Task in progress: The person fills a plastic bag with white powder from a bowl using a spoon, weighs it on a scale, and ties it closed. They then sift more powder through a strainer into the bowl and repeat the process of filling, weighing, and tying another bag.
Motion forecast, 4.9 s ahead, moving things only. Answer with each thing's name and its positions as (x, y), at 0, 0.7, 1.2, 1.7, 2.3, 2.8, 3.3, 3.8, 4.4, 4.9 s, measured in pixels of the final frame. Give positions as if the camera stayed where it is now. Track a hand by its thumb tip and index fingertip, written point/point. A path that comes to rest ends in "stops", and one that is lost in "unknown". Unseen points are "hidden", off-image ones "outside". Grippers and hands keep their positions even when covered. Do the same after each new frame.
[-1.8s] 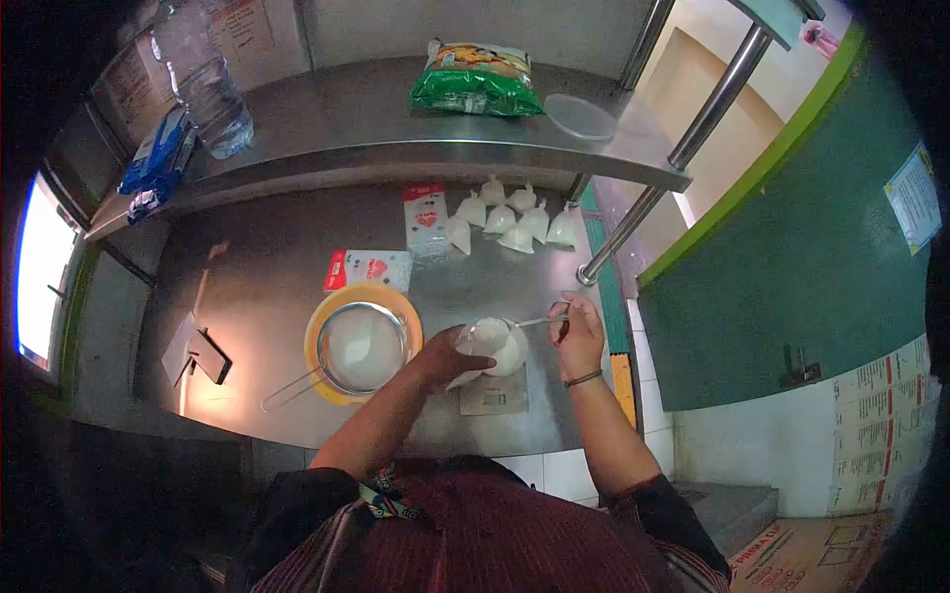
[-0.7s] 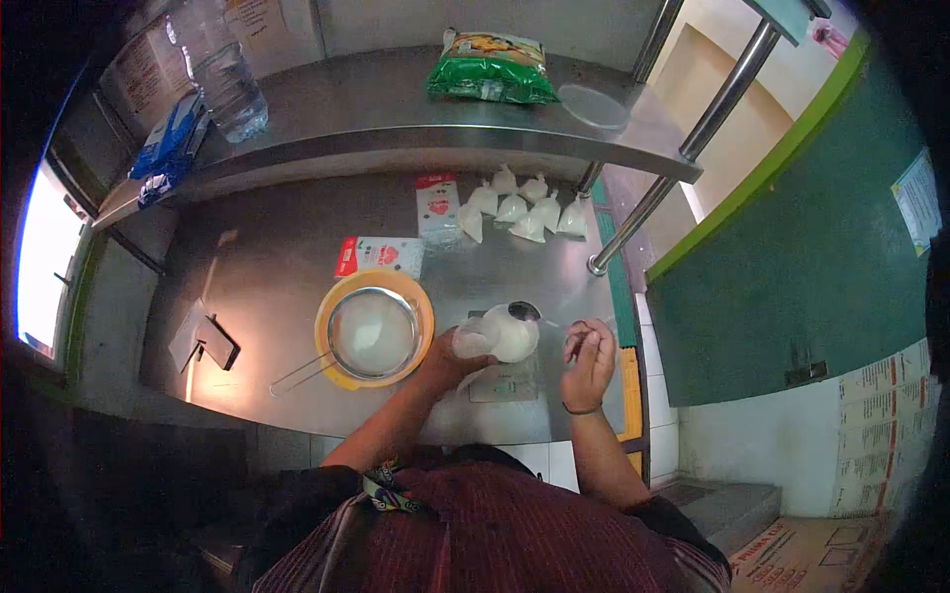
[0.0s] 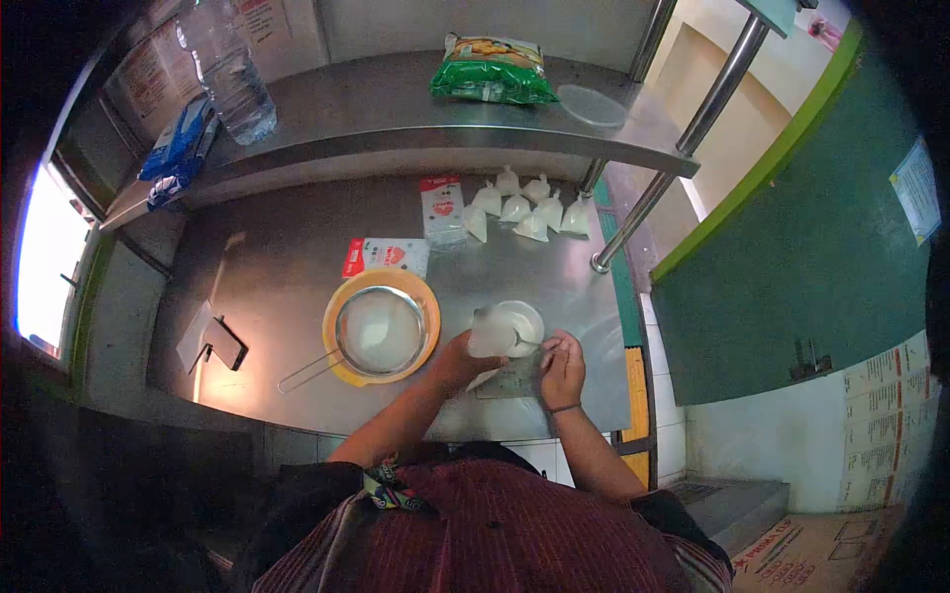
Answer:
metal spoon: (531, 342) (550, 328) (548, 318) (542, 323) (522, 333) (523, 330) (531, 330) (517, 345) (523, 324) (538, 335)
right hand: (564, 338)/(554, 330) (599, 324)/(592, 313) (606, 313)/(597, 304) (596, 315)/(587, 307) (556, 334)/(544, 334) (578, 334)/(562, 331) (556, 339)/(550, 333) (542, 350)/(533, 342) (538, 319)/(534, 307) (563, 321)/(558, 316)

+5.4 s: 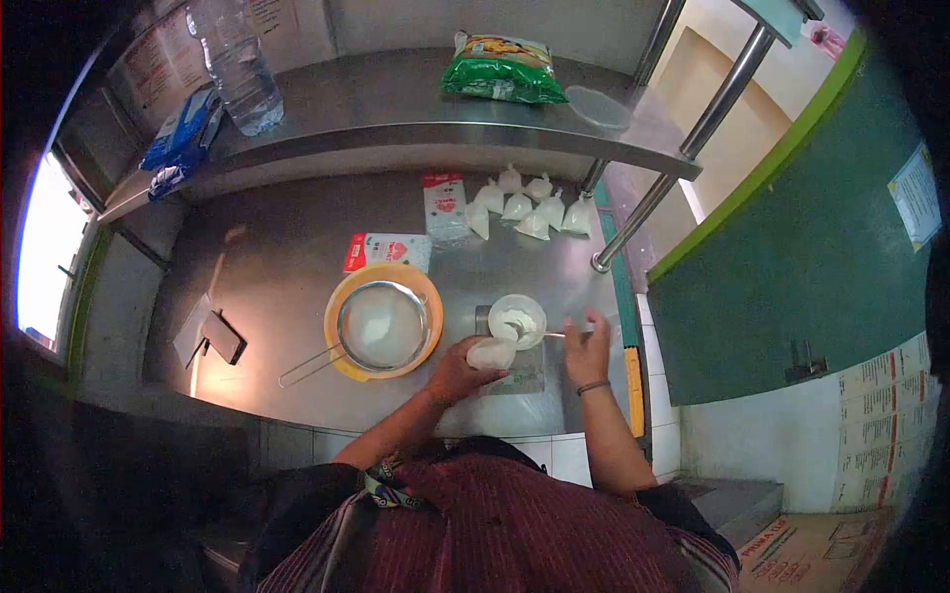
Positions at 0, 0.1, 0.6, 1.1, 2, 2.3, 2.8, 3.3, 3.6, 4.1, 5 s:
small clear plastic bag: (490, 356) (489, 355) (447, 375) (425, 396) (416, 407) (409, 409) (364, 412) (358, 421) (380, 410) (427, 391) (504, 337)
metal spoon: (543, 332) (543, 332) (543, 332) (543, 332) (543, 332) (543, 332) (543, 332) (543, 332) (543, 332) (542, 333) (566, 307)
left hand: (506, 373)/(498, 343) (507, 373)/(496, 343) (463, 384)/(446, 360) (413, 398)/(401, 386) (399, 397)/(394, 394) (394, 396)/(389, 394) (367, 424)/(358, 392) (372, 462)/(397, 417) (384, 440)/(395, 398) (430, 415)/(426, 372) (502, 365)/(494, 339)
right hand: (573, 318)/(591, 307) (576, 323)/(589, 315) (469, 371)/(472, 372) (441, 387)/(446, 390) (429, 401)/(444, 403) (424, 411)/(422, 401) (378, 410)/(378, 391) (360, 417)/(354, 397) (502, 353)/(509, 347) (573, 317)/(567, 318) (617, 296)/(608, 290)

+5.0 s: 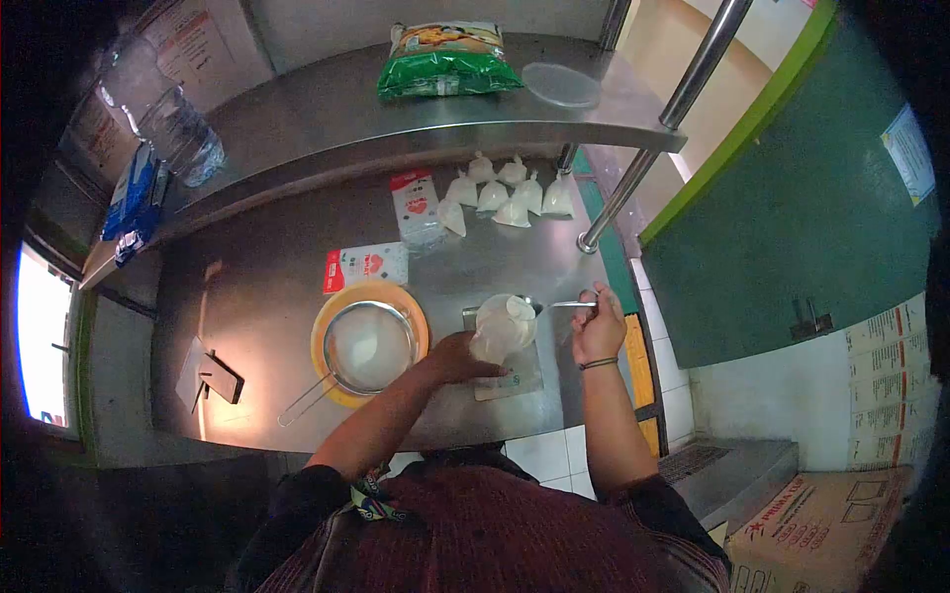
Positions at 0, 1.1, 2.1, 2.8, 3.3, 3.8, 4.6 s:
small clear plastic bag: (494, 339) (473, 347) (495, 358) (499, 354) (507, 357) (511, 361) (507, 374)
metal spoon: (554, 305) (492, 342) (515, 332) (520, 328) (513, 331) (533, 332) (534, 336)
left hand: (496, 371)/(485, 342) (487, 377)/(482, 338) (500, 386)/(491, 341) (507, 379)/(496, 343) (514, 382)/(503, 349) (515, 389)/(502, 351) (512, 401)/(502, 356)
right hand: (607, 286)/(597, 280) (529, 333)/(513, 333) (541, 332)/(531, 326) (555, 311)/(541, 309) (521, 330)/(516, 319) (557, 314)/(548, 309) (568, 328)/(567, 316)

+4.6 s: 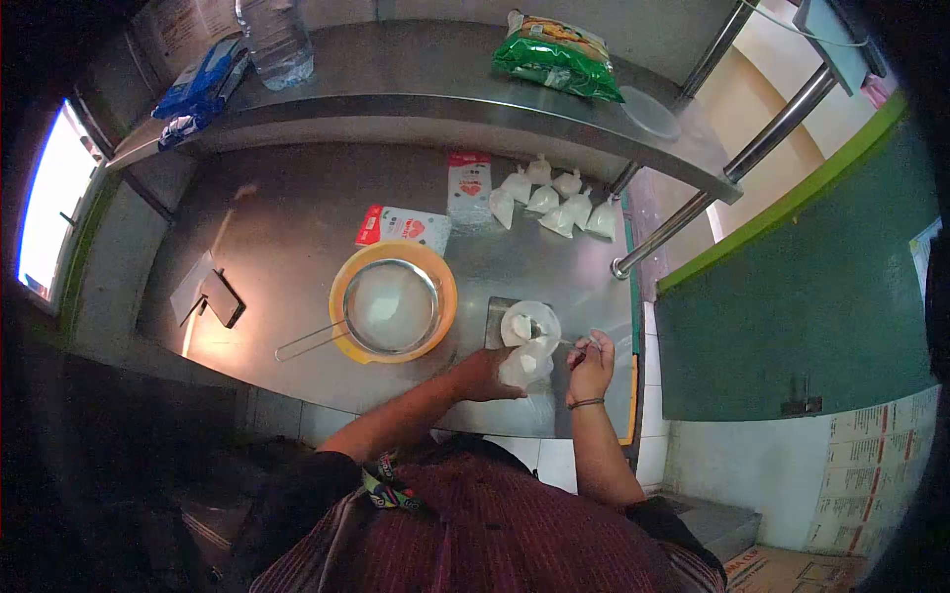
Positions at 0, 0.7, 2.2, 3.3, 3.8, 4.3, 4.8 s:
small clear plastic bag: (524, 368) (517, 336) (518, 360) (510, 357) (499, 356) (483, 364) (456, 365)
metal spoon: (555, 339) (571, 319) (541, 340) (541, 352) (524, 358) (509, 373) (475, 392)
small translucent plastic bowl: (530, 328) (530, 328) (530, 323) (518, 322) (502, 323) (481, 333) (444, 334)
left hand: (524, 394)/(522, 349) (522, 368)/(519, 336) (518, 384)/(512, 346) (512, 380)/(503, 343) (496, 377)/(491, 342) (477, 388)/(478, 349) (452, 390)/(453, 348)
right hand: (590, 339)/(592, 328) (629, 311)/(628, 301) (559, 352)/(551, 348) (576, 362)/(566, 358) (558, 371)/(545, 367) (541, 388)/(528, 383) (516, 406)/(502, 399)

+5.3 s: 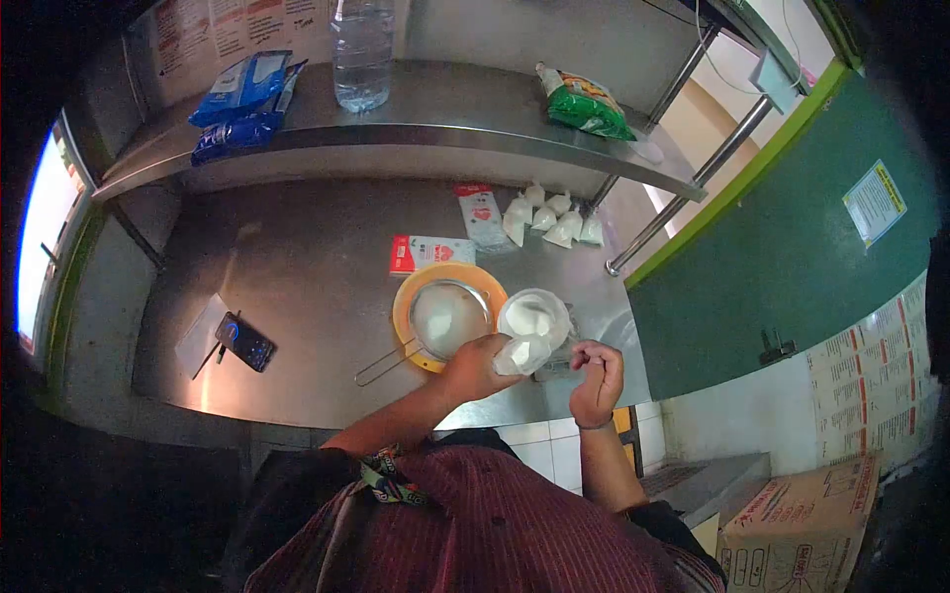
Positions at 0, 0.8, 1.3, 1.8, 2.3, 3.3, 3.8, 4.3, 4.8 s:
small clear plastic bag: (521, 354) (480, 352) (472, 348) (457, 335) (457, 336) (466, 342) (465, 342) (465, 343) (449, 341)
metal spoon: (558, 342) (513, 331) (497, 330) (512, 301) (500, 318) (486, 327) (491, 319) (492, 315) (572, 301)
small translucent plastic bowl: (533, 322) (488, 316) (476, 311) (461, 303) (469, 306) (464, 308) (465, 308) (464, 307) (453, 304)
left hand: (522, 374)/(513, 341) (482, 369)/(470, 335) (474, 366)/(459, 333) (469, 355)/(446, 332) (474, 357)/(457, 327) (469, 362)/(452, 337) (469, 361)/(450, 335) (468, 364)/(448, 335) (460, 361)/(437, 328)
right hand: (595, 354)/(589, 348) (554, 329)/(544, 327) (535, 327)/(533, 317) (564, 299)/(562, 291) (572, 303)/(563, 296) (524, 329)/(510, 321) (523, 323)/(515, 318) (515, 331)/(508, 326) (612, 273)/(609, 262)

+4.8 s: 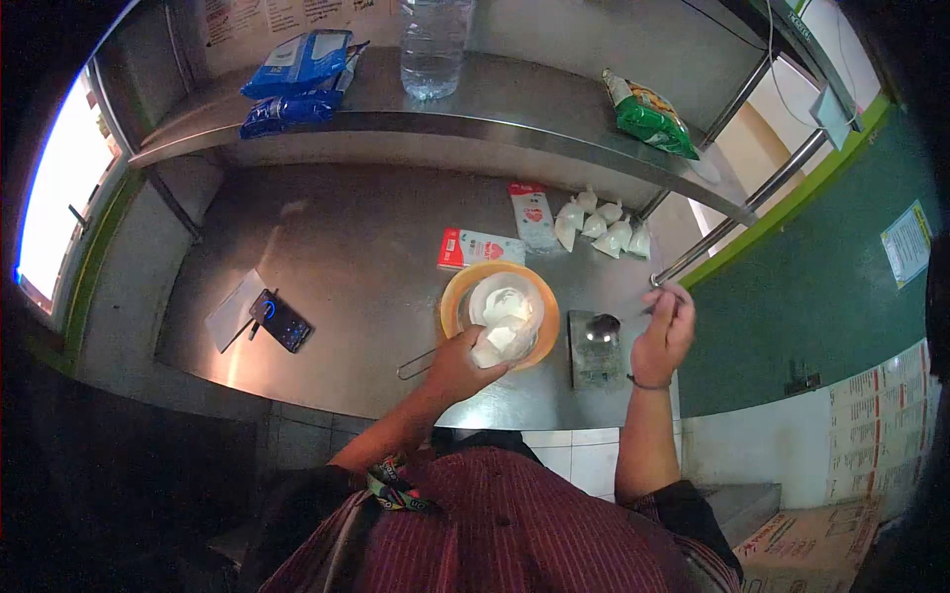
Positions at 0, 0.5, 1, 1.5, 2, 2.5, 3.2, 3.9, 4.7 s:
small clear plastic bag: (499, 342) (485, 337) (494, 344) (494, 346) (487, 344) (497, 342) (503, 332) (508, 324) (509, 324)
metal spoon: (629, 316) (555, 302) (555, 346) (564, 350) (569, 340) hidden hidden hidden hidden
small translucent plastic bowl: (506, 305) (489, 298) (500, 301) (516, 299) (533, 288) stops
left hand: (508, 364)/(487, 328) (497, 358)/(474, 325) (503, 366)/(484, 326) (504, 369)/(487, 324) (497, 371)/(479, 334) (514, 363)/(510, 334) (516, 351)/(515, 317) (520, 345)/(516, 317) (526, 340)/(521, 304)
right hand: (671, 293)/(668, 281) (562, 275)/(553, 274) (524, 300)/(517, 287) (534, 301)/(534, 297) (548, 294)/(550, 278) (541, 308)/(554, 267) (541, 315)/(560, 257) (549, 313)/(563, 253) (552, 320)/(557, 257)

